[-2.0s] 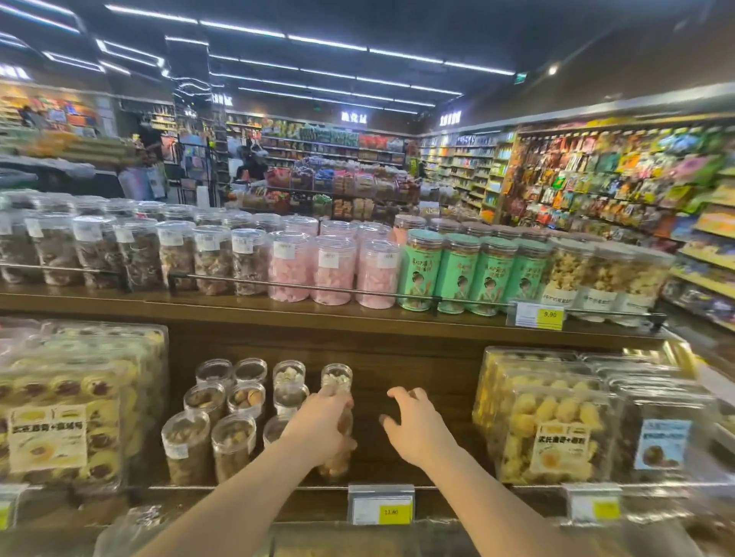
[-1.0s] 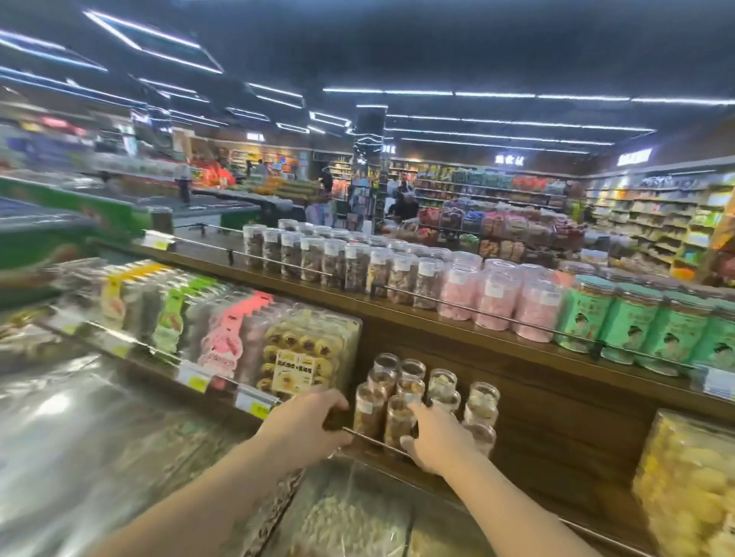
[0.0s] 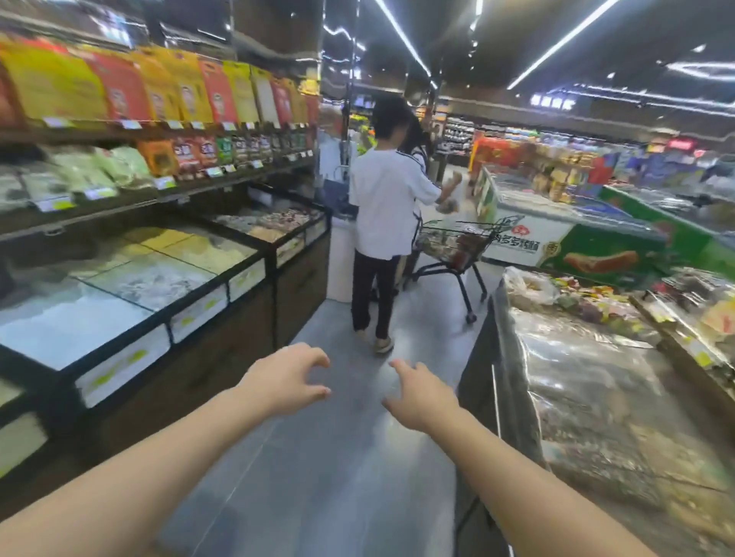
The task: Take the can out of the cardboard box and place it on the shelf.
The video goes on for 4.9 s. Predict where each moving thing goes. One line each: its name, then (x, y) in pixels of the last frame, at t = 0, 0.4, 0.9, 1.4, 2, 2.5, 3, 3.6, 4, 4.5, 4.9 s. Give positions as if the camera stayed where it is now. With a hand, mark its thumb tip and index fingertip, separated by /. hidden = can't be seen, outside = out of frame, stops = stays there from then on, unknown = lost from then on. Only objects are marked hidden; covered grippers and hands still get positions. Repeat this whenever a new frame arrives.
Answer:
clear jar of pale nuts: hidden hidden outside outside outside outside outside (111, 498) (179, 412) (418, 419) outside
clear jar of brown nuts: hidden hidden outside outside hidden hidden outside (52, 534) (83, 437) (331, 397) (685, 519)
left hand: (333, 389)/(330, 362) (71, 428)/(74, 405) outside outside outside outside outside (49, 546)/(57, 522) (104, 418)/(114, 405) (360, 379)/(375, 365) outside
right hand: (384, 396)/(392, 365) (154, 412)/(169, 380) (12, 552)/(17, 525) outside outside outside outside (107, 513)/(117, 482) (174, 418)/(192, 383) (414, 397)/(443, 362) outside

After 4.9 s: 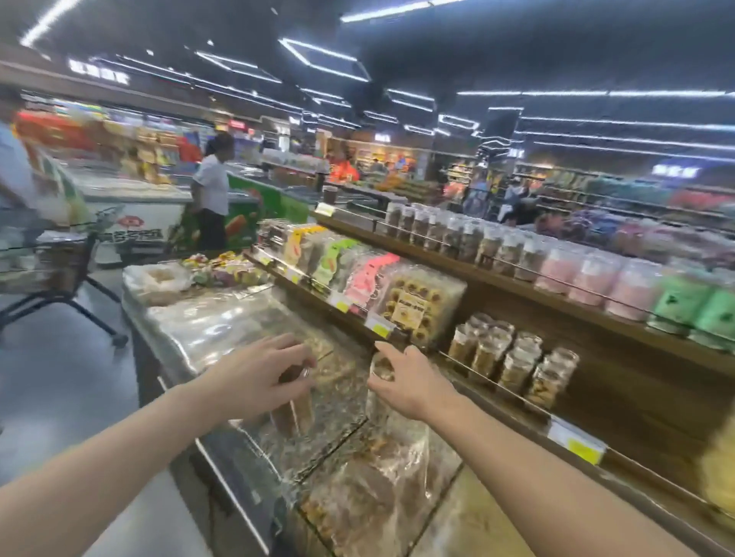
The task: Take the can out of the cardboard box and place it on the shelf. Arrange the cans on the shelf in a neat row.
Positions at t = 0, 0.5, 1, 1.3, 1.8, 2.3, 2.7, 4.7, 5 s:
clear jar of pale nuts: (382, 385) (535, 405) (616, 410) (612, 391) (599, 388) stops
clear jar of brown nuts: (293, 404) (459, 370) (545, 380) (568, 368) (563, 367) (569, 367) (602, 397) hidden hidden
left hand: (317, 378)/(316, 366) (486, 355)/(488, 348) (578, 366)/(578, 361) (603, 349)/(600, 346) (597, 345)/(595, 343) (603, 348)/(602, 345) (642, 379)/(641, 376) unknown
right hand: (366, 376)/(374, 342) (531, 378)/(544, 354) (623, 394)/(632, 363) (608, 370)/(621, 353) (597, 366)/(613, 357) (612, 375)/(623, 369) (652, 398)/(666, 389) (460, 349)/(468, 340) unknown

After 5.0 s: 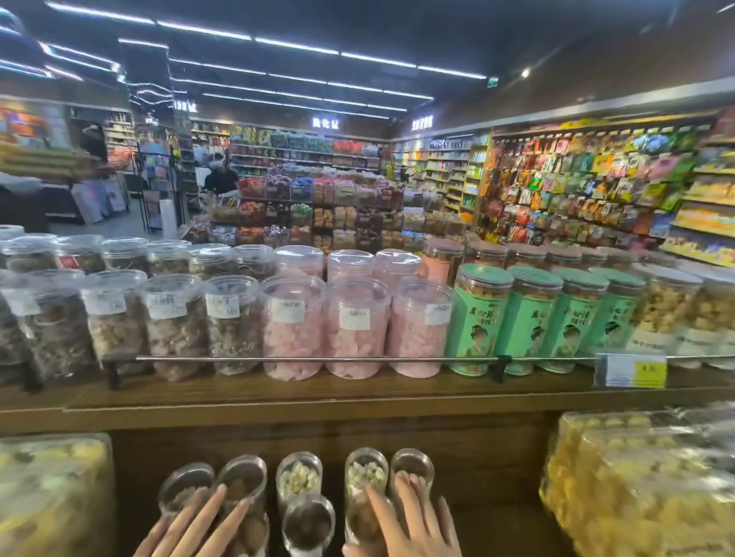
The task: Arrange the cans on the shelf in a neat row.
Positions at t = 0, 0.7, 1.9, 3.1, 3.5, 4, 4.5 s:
clear jar of pale nuts: (412, 473) (408, 493) (401, 531) stops

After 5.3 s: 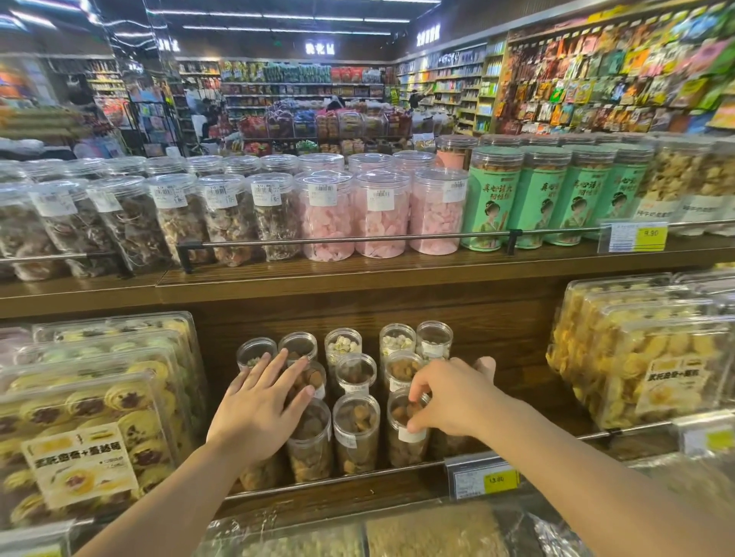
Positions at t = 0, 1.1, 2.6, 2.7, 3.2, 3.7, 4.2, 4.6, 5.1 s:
left hand: (310, 384)/(305, 349) (310, 381)/(306, 346) (310, 382)/(304, 349) (310, 383)/(305, 349) (310, 383)/(304, 348) (301, 378)/(306, 351) (258, 336)/(253, 331) (268, 348)/(239, 356) (264, 337)/(241, 345)
right hand: (401, 414)/(408, 394) (336, 330)/(356, 331) (352, 422)/(356, 403) (342, 423)/(360, 404) (329, 409)/(367, 412) (376, 363)/(388, 332) stops

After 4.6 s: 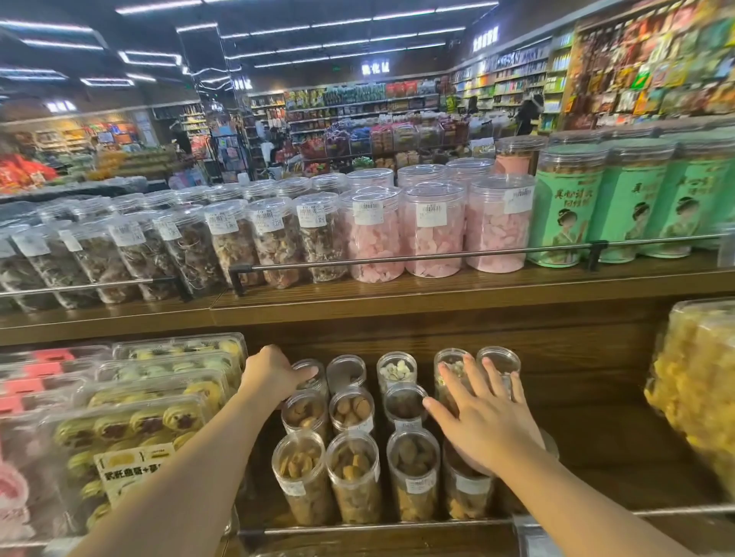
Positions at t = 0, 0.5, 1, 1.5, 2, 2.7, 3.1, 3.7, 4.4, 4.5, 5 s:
clear jar of brown nuts: (304, 478) (304, 478) (304, 478) (304, 478) (304, 478) (306, 487) (305, 488) (311, 502) stops
left hand: (316, 371)/(289, 378) (313, 359)/(291, 366) (354, 368)/(342, 355) (303, 417)/(286, 408) (311, 411)/(303, 411) (301, 441)/(284, 440) (293, 446)/(290, 442) (361, 392)/(353, 375) (354, 390)/(360, 378) (347, 386)/(354, 373) (377, 436)/(351, 429)

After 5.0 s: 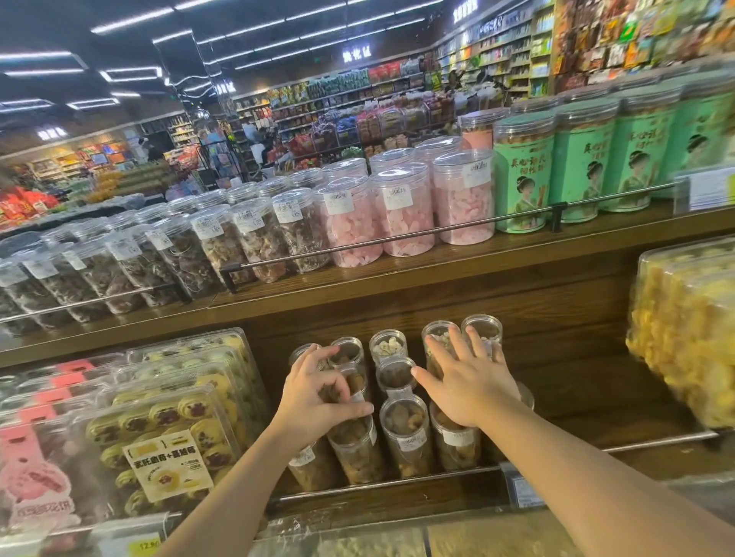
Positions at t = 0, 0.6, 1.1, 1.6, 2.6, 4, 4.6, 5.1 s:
left hand: (370, 404)/(347, 401) (368, 427)/(349, 408) (360, 425)/(369, 400) (366, 414)/(364, 412) (365, 391)/(359, 383) (364, 400)/(343, 355) (361, 396)/(343, 358) (359, 395)/(345, 357)
right hand: (415, 363)/(429, 329) (415, 362)/(430, 329) (415, 364)/(430, 330) (415, 363)/(429, 328) (418, 362)/(428, 328) (412, 365)/(428, 332) (410, 355)/(423, 323) (363, 427)/(367, 378)

